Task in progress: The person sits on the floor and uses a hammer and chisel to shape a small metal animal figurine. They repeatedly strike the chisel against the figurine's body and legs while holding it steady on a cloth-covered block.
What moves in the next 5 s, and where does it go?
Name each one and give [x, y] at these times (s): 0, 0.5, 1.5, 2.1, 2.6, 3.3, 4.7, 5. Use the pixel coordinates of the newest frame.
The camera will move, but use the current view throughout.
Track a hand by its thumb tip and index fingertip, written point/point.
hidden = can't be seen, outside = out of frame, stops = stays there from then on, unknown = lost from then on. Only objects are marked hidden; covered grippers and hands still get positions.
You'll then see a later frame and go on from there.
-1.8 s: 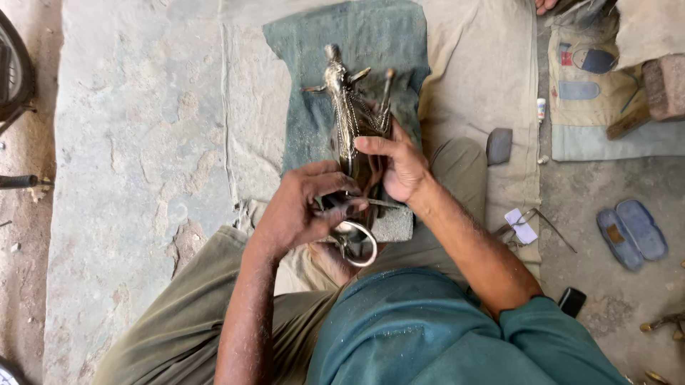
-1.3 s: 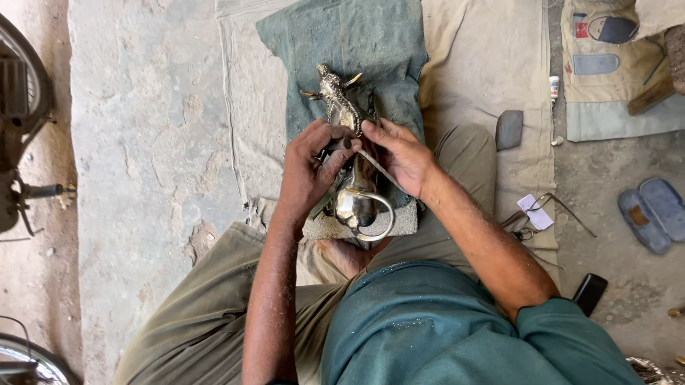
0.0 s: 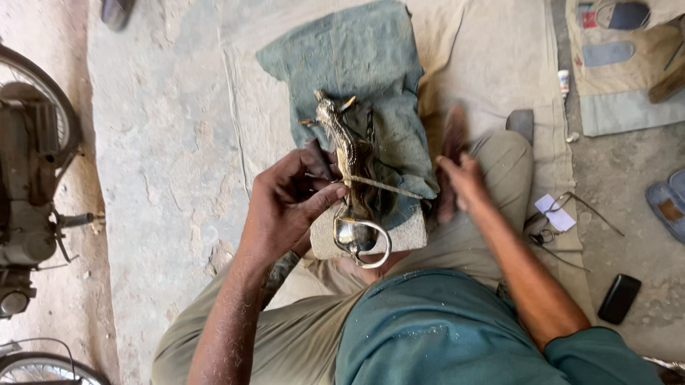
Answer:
small steel chisel: [319, 159] [333, 158] [396, 221] [387, 210] [388, 204] [388, 189] [374, 201] [354, 195]
wooden striking stick: [451, 160] [457, 56] [586, 233] [499, 225] [554, 219] [539, 193] [485, 219] [546, 165]
left hand: [344, 186]/[339, 170] [346, 181]/[334, 166] [369, 226]/[408, 217] [363, 223]/[395, 202] [365, 219]/[399, 195] [368, 214]/[400, 184] [353, 215]/[389, 199] [359, 212]/[363, 191]
right hand: [424, 166]/[435, 145] [451, 135]/[451, 105] [514, 273]/[527, 261] [501, 267]/[520, 235] [512, 256]/[533, 242] [516, 247]/[529, 225] [492, 259]/[500, 235] [501, 220]/[507, 190]

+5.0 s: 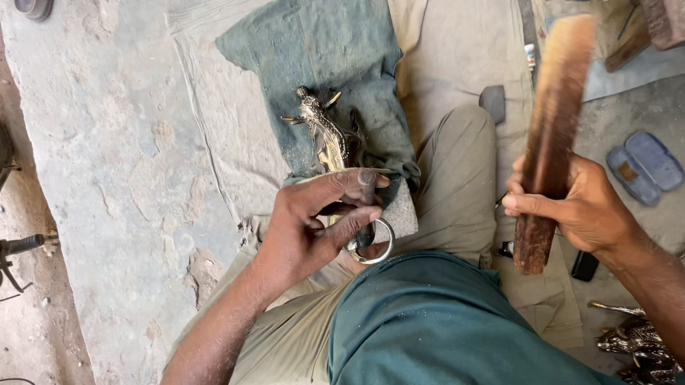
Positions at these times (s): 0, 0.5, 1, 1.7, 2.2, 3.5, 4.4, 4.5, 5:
small steel chisel: [366, 196] [454, 216] [447, 240] [444, 231] [440, 229] [414, 229] [348, 211] [364, 215] [374, 207]
wooden striking stick: [552, 144] [586, 196] [635, 288] [636, 257] [559, 244] [579, 253] [507, 211] [514, 190] [598, 78]
left hand: [374, 215]/[376, 191] [430, 239]/[463, 199] [425, 250]/[467, 235] [419, 238]/[462, 222] [410, 238]/[450, 219] [393, 236]/[425, 218] [364, 234]/[363, 202] [379, 238]/[371, 207] [396, 232]/[373, 199]
right hand: [510, 203]/[512, 173] [522, 264]/[530, 247] [543, 303]/[564, 276] [542, 288]/[559, 273] [536, 287]/[559, 257] [541, 282]/[565, 263] [494, 238]/[496, 218] [507, 227]/[509, 207] [552, 145]/[567, 119]

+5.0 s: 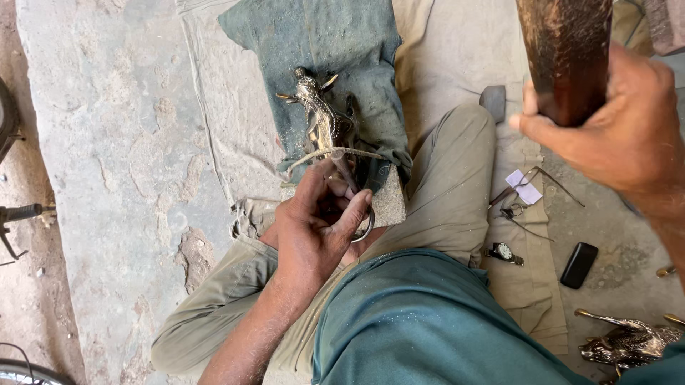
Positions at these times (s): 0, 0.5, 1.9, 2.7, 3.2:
small steel chisel: [346, 173] [354, 169] [378, 185] [372, 206] [369, 219]
wooden striking stick: [567, 48] [484, 33] [521, 90] [510, 121] [497, 157]
left hand: [366, 199]/[346, 165] [374, 200]/[354, 167] [382, 219]/[376, 173] [371, 234]/[376, 187] [364, 250]/[375, 204]
right hand: [522, 118]/[536, 90] [508, 72]/[504, 31] [543, 148]/[523, 118] [547, 184]/[545, 157] [540, 211]/[538, 171]

